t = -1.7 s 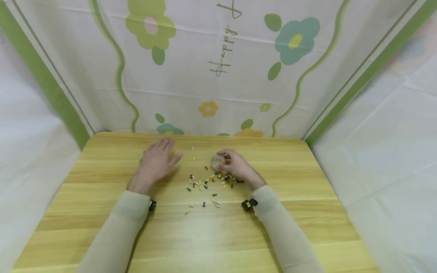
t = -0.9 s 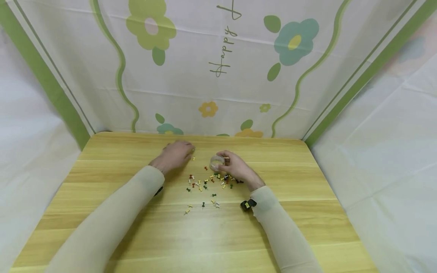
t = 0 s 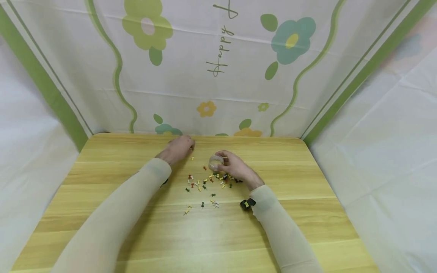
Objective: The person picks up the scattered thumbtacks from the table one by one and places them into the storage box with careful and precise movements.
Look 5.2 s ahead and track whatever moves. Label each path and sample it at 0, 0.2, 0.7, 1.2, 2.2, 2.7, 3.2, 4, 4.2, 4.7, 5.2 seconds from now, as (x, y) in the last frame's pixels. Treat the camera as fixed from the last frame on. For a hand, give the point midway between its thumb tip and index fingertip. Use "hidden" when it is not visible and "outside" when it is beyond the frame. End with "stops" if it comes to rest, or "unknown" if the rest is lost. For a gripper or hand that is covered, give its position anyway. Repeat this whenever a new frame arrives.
white thumbtack: (193, 149) (195, 150) (203, 152) (212, 157) hidden hidden hidden hidden hidden hidden hidden
yellow thumbtack: (193, 159) (193, 159) (193, 159) (193, 159) (193, 159) (193, 159) (194, 157) (206, 156) (210, 157) (214, 159) hidden
left hand: (190, 151) (192, 153) (203, 154) (211, 159) (207, 160) (194, 158) (193, 158) (206, 157) (210, 158) (213, 162) (208, 161)

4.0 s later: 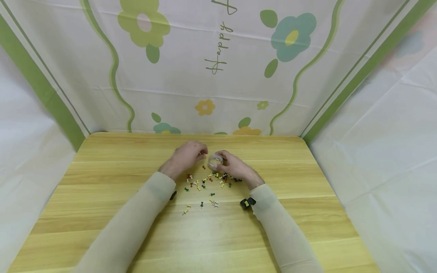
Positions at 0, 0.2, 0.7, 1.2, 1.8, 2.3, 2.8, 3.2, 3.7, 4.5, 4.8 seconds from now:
left hand: (205, 156) (209, 158) (212, 161) (207, 161) (204, 169) (204, 165) (206, 164) (207, 167) (200, 168) (189, 178) (189, 178)
right hand: (215, 160) (215, 160) (214, 161) (215, 161) (214, 161) (213, 161) (208, 164) stops

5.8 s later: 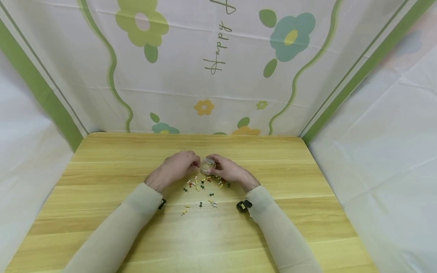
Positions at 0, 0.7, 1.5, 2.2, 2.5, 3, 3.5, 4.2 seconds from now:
white thumbtack: hidden hidden hidden hidden (192, 177) (199, 167) (204, 162) (205, 162)
left hand: (196, 169) (203, 165) (198, 170) (196, 179) (196, 179) (199, 172) (203, 166) (203, 166)

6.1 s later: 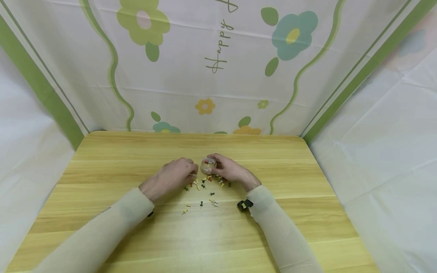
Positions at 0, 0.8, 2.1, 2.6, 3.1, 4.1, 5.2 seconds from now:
white thumbtack: (190, 180) (204, 162) hidden hidden hidden hidden hidden
red thumbtack: (191, 185) (191, 185) (191, 185) (192, 184) (193, 183) (201, 164) (206, 162)
left hand: (193, 178) (204, 165) (193, 180) (190, 185) (190, 184) (200, 167) (203, 165)

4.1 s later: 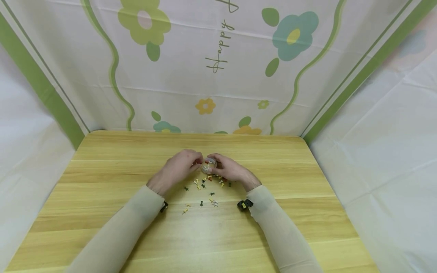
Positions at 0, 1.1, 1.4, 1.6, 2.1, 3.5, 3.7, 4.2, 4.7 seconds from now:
green thumbtack: (186, 188) (186, 188) (186, 188) (186, 188) (187, 188) (195, 173) (196, 168) (203, 162) (206, 160)
left hand: (200, 166) (203, 165) (199, 171) (195, 177) (190, 188) (196, 176) (197, 171) (202, 164) (203, 163)

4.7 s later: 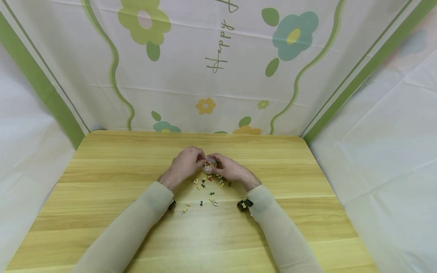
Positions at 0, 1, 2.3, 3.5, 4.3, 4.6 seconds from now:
white thumbtack: (195, 182) (195, 181) (196, 177) (205, 162) hidden hidden
left hand: (203, 162) (196, 179) (196, 178) (204, 167) (199, 177) (194, 187)

